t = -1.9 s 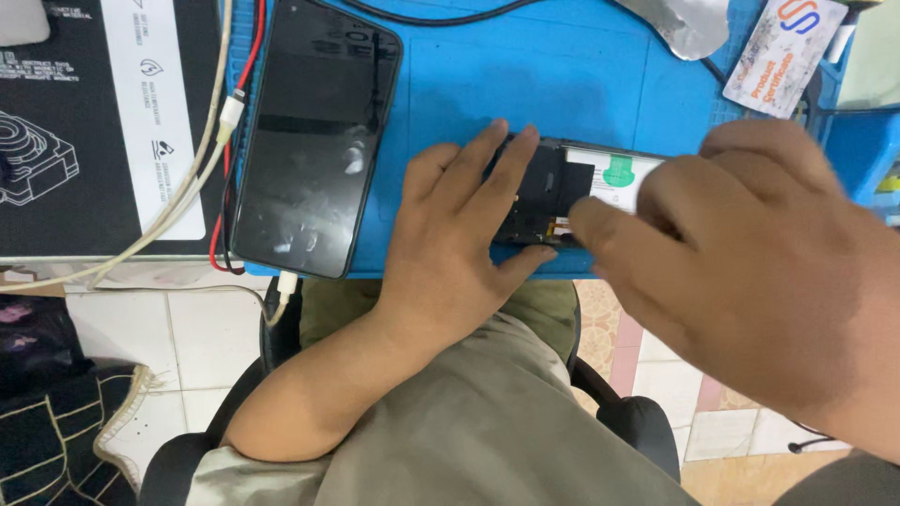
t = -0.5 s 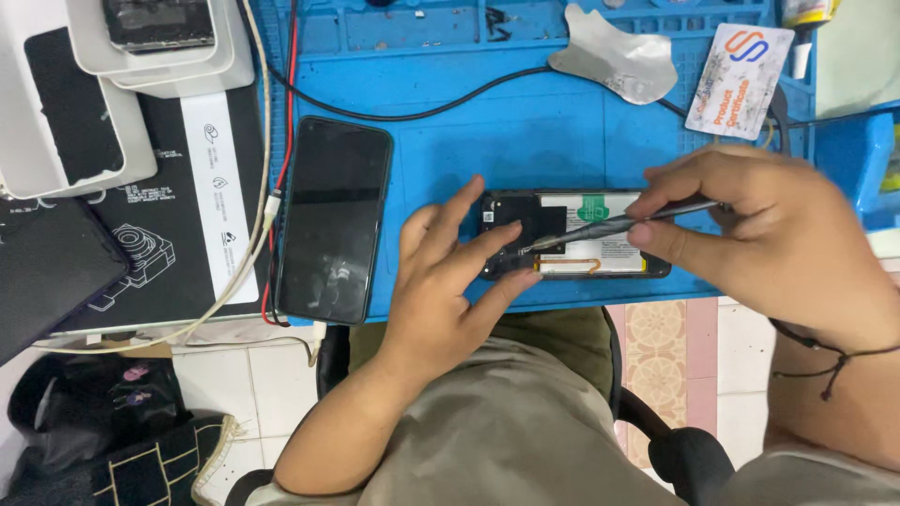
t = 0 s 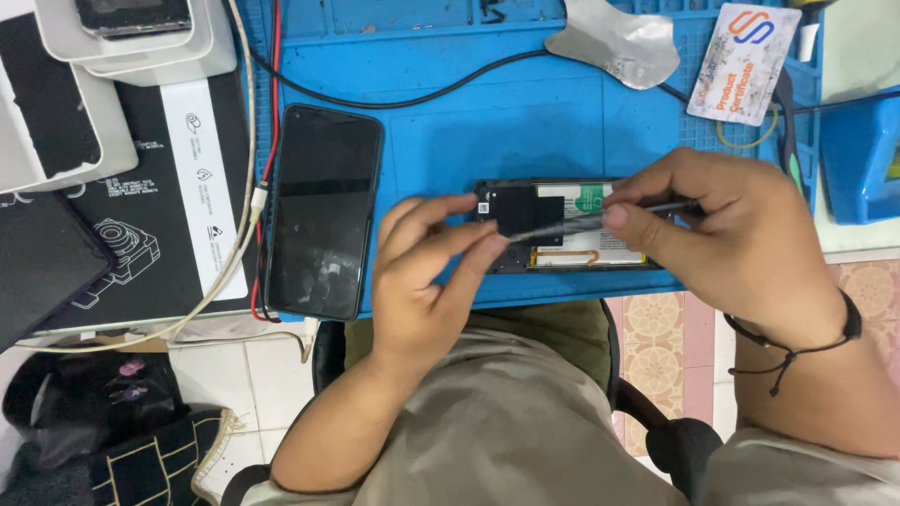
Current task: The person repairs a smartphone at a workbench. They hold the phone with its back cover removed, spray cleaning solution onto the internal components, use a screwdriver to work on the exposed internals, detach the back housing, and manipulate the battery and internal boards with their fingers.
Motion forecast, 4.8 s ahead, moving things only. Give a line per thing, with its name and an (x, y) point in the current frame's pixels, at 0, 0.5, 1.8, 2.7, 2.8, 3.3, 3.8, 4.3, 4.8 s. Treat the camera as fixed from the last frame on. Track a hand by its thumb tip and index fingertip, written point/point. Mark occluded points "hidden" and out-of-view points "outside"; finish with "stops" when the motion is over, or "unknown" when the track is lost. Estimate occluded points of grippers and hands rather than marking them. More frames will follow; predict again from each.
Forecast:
smartphone with back cover removed: (574, 225) (568, 226) (538, 216) (546, 230) (539, 230) (512, 257) (488, 210) (562, 230) (570, 229)
silver precision screwdriver: (598, 221) (583, 249) hidden (556, 226) (541, 234) (555, 229) (568, 224) (579, 220) (565, 207)
left hand: (503, 246)/(493, 230) (533, 303)/(477, 179) (516, 275)/(427, 166) (521, 289)/(433, 169) (520, 288)/(435, 169) (522, 289)/(439, 170) (527, 279)/(439, 166) (526, 290)/(441, 167) (533, 291)/(468, 168)
right hand: (614, 217)/(624, 204) (593, 246)/(610, 233) (559, 299)/(500, 267) (563, 242)/(566, 221) (547, 256)/(555, 239) (569, 255)/(519, 232) (543, 277)/(519, 245) (585, 230)/(584, 206) (581, 219)/(571, 192)

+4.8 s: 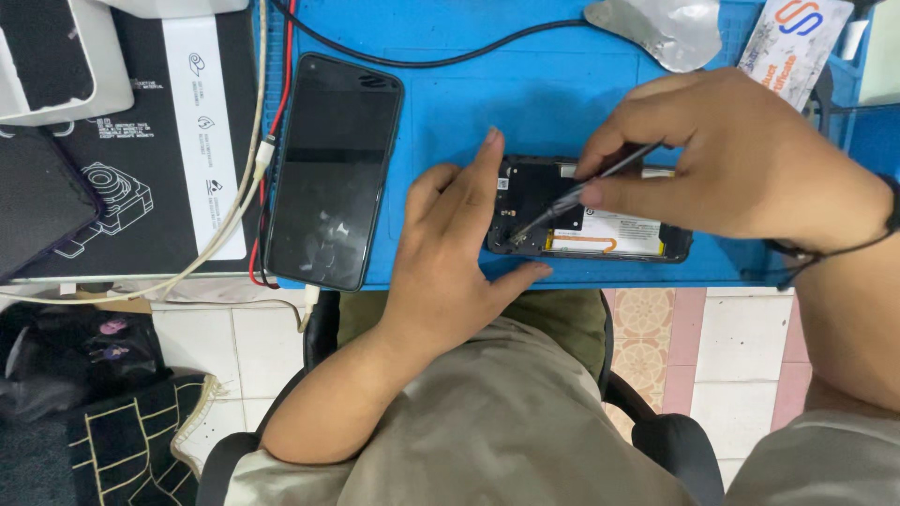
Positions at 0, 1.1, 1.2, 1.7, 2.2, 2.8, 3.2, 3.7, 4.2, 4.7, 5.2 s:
smartphone with back cover removed: (588, 211) (515, 189) (496, 204) (498, 201) (510, 185) (546, 211) (500, 187) (487, 217) (497, 206) (571, 214) (493, 237)
silver precision screwdriver: (585, 188) hidden hidden hidden hidden (559, 195) hidden hidden hidden (564, 166) hidden
left hand: (542, 273)/(491, 136) (516, 259)/(472, 144) (520, 261)/(472, 146) (528, 262)/(473, 143) (532, 260)/(472, 136) (537, 270)/(474, 134) (537, 260)/(475, 134) (534, 262)/(454, 134) stops
right hand: (601, 201)/(593, 173) (555, 276)/(540, 271) (567, 271)/(517, 255) (556, 269)/(523, 249) (558, 277)/(537, 243) (569, 216)/(570, 186) (535, 238)/(547, 216) (549, 252)/(525, 211) (538, 254)/(546, 232) (572, 183)/(580, 152) (546, 207)/(558, 185)

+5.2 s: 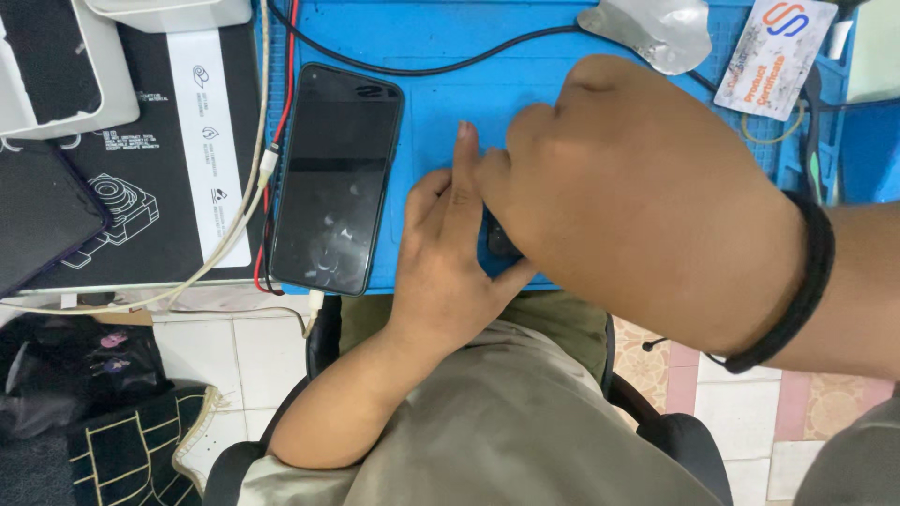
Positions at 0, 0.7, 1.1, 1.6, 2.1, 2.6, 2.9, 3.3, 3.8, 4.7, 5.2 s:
smartphone with back cover removed: (499, 236) (525, 231) (535, 222) (587, 212) (591, 211) (586, 207) (587, 207) (594, 211) (599, 213) (591, 216) (578, 214)
silver precision screwdriver: hidden hidden hidden (609, 125) (596, 118) (589, 151) (580, 152) (575, 160) (570, 189) (601, 108) (601, 108)
left hand: (542, 261)/(465, 130) (539, 266)/(460, 130) (541, 267)/(459, 130) (540, 269)/(457, 129) (544, 268)/(458, 127) (540, 267)/(451, 126) (541, 267)/(452, 126) (546, 267)/(452, 126) (550, 268)/(450, 125) (552, 274)/(470, 134) (558, 264)/(531, 164)
right hand: (553, 205)/(564, 183) (555, 236)/(501, 152) (540, 227)/(525, 169) (599, 143)/(613, 107) (584, 126)/(600, 96) (591, 141)/(591, 128) (586, 147)/(588, 142) (588, 157)/(585, 144) (584, 186)/(582, 171) (592, 206)/(571, 187) (569, 202)/(566, 190)

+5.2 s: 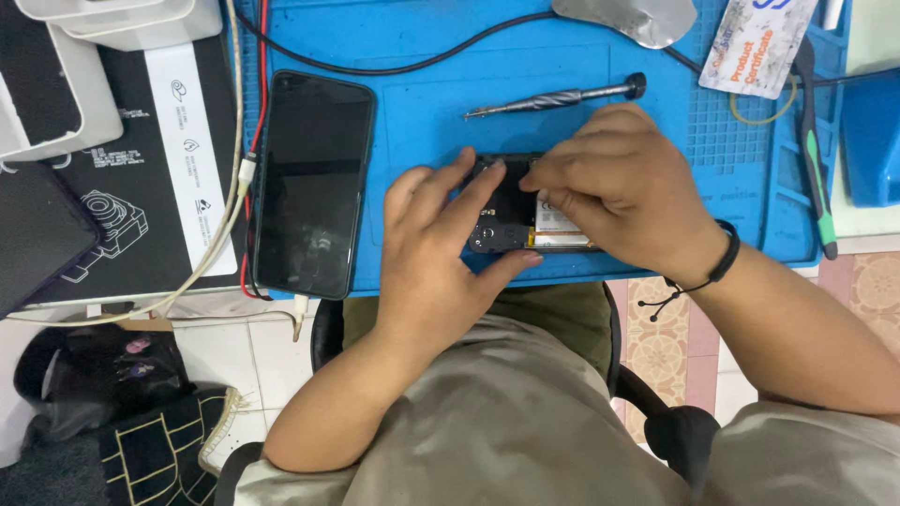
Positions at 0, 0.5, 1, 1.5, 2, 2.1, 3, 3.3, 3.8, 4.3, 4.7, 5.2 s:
smartphone with back cover removed: (548, 208) (578, 206) (560, 159) (521, 141) (535, 200) (539, 200) (548, 204) (546, 205) (533, 213) (554, 218) (567, 206) (572, 212)
left hand: (533, 259)/(495, 159) (526, 260)/(446, 127) (527, 251)/(441, 158) (495, 151)/(482, 134) (464, 121)/(490, 93) (470, 120)/(496, 95) (497, 143)/(504, 101) (507, 157)/(500, 115) (524, 169)/(511, 117) (529, 169)/(516, 130) (544, 131)/(554, 88) (556, 148)/(560, 113)
right hand: (541, 196)/(536, 184) (571, 260)/(568, 145) (579, 205)/(604, 180) (536, 229)/(552, 189) (634, 184)/(649, 70) (635, 178)/(647, 62) (642, 198)/(655, 124) (641, 193)/(662, 119) (642, 205)/(673, 91) (651, 213)/(675, 97) (667, 225)/(690, 66) (665, 233)/(691, 100)

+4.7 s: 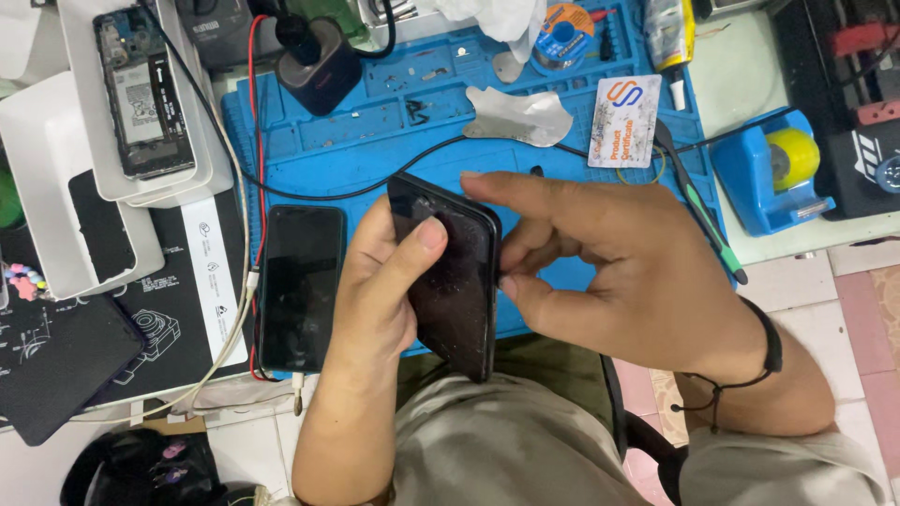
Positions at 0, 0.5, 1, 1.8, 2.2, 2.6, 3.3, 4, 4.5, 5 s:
smartphone with back cover removed: (449, 278) (456, 282) (465, 279) (488, 261) (495, 263) (496, 272) (469, 284) (433, 303) (428, 279) (448, 282)
left hand: (429, 228)/(441, 196) (443, 238)/(449, 212) (464, 252)/(455, 230) (508, 278)/(460, 234) (522, 291)/(477, 242) (520, 309)/(481, 250) (476, 314)/(435, 262) (444, 327)/(401, 289) (440, 302)/(398, 267) (445, 309)/(411, 274)
right hand: (515, 283)/(481, 185) (521, 289)/(493, 203) (538, 283)/(520, 224) (571, 291)/(539, 249) (571, 299)/(541, 256) (575, 314)/(494, 245) (571, 168)/(588, 136) unknown

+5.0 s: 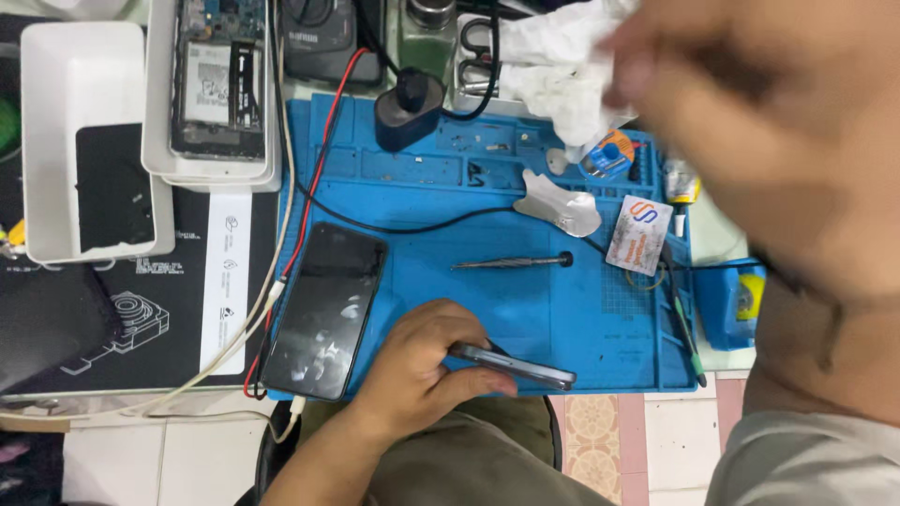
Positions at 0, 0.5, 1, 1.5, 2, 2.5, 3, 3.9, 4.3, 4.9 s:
smartphone with back cover removed: (512, 365) (519, 377) (505, 371) (525, 359) (558, 359) (573, 351) (570, 337) (526, 386) (512, 406) (512, 405)
left hand: (504, 390)/(477, 350) (519, 401)/(490, 357) (520, 399)/(491, 352) (519, 386)/(493, 339) (555, 391)/(530, 339) (594, 383)/(563, 342) (592, 368)/(568, 329) (582, 404)/(535, 357) (573, 421)/(541, 381) (572, 412)/(544, 374)

